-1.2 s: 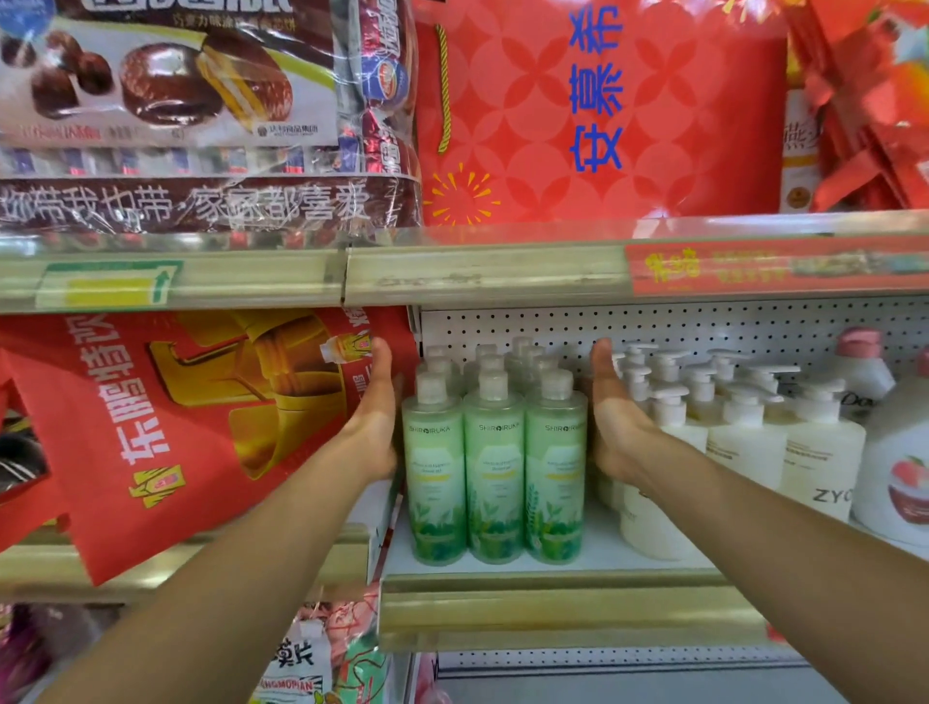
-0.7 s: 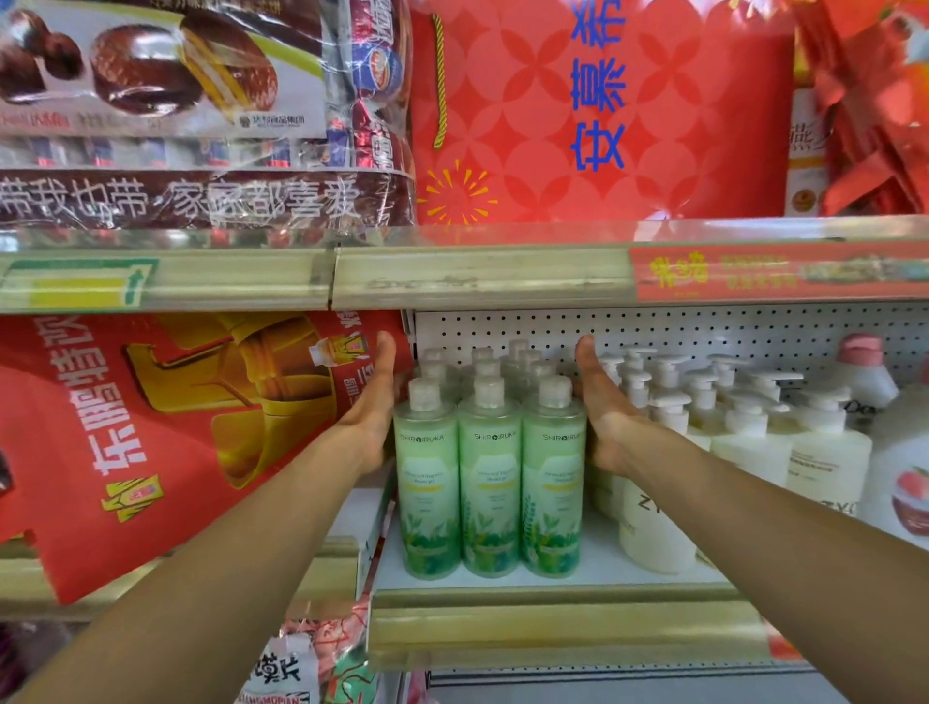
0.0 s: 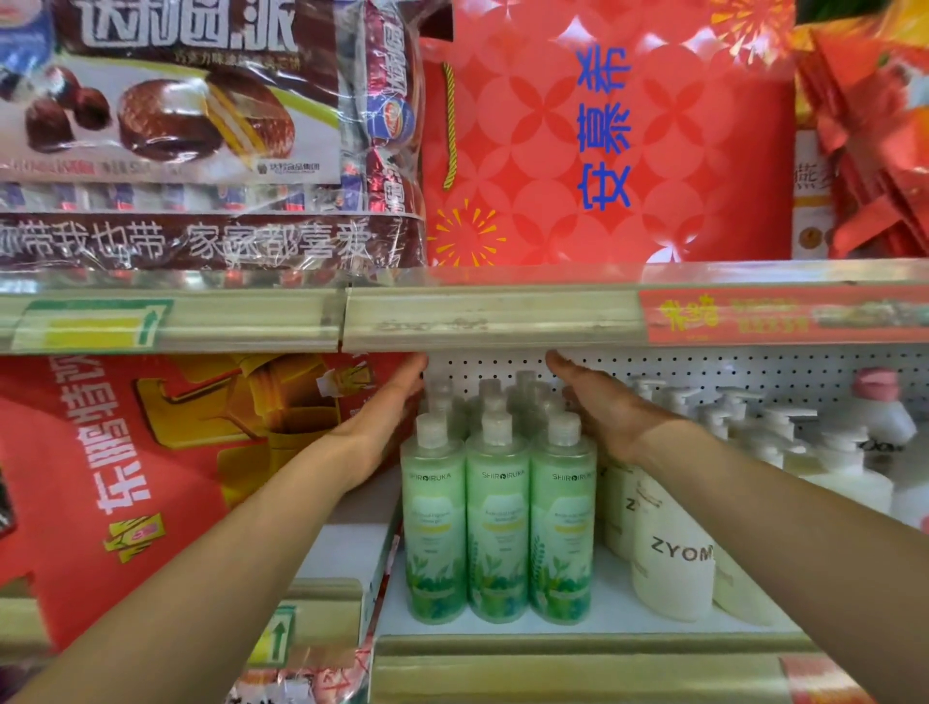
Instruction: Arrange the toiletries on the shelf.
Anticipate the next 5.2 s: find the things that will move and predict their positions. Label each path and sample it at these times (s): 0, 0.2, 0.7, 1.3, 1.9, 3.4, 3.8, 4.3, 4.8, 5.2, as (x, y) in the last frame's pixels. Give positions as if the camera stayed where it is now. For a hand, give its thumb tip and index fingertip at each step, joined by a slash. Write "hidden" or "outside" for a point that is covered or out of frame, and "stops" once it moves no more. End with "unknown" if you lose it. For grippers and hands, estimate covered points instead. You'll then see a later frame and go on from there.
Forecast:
left hand: (429, 337)/(435, 352) (481, 413)/(471, 382) (507, 497)/(401, 410) (509, 593)/(431, 498) (409, 434)/(414, 434) (527, 554)/(407, 448) (565, 573)/(464, 468) (751, 600)/(636, 492) (717, 571)/(638, 495) (815, 614)/(638, 501)
right hand: (537, 345)/(544, 371) (521, 366)/(521, 384) (536, 424)/(582, 386) (539, 588)/(572, 504) (551, 548)/(611, 460) (557, 518)/(560, 395) (607, 562)/(609, 471) (858, 601)/(901, 520) (834, 585)/(855, 533) (818, 600)/(845, 532)

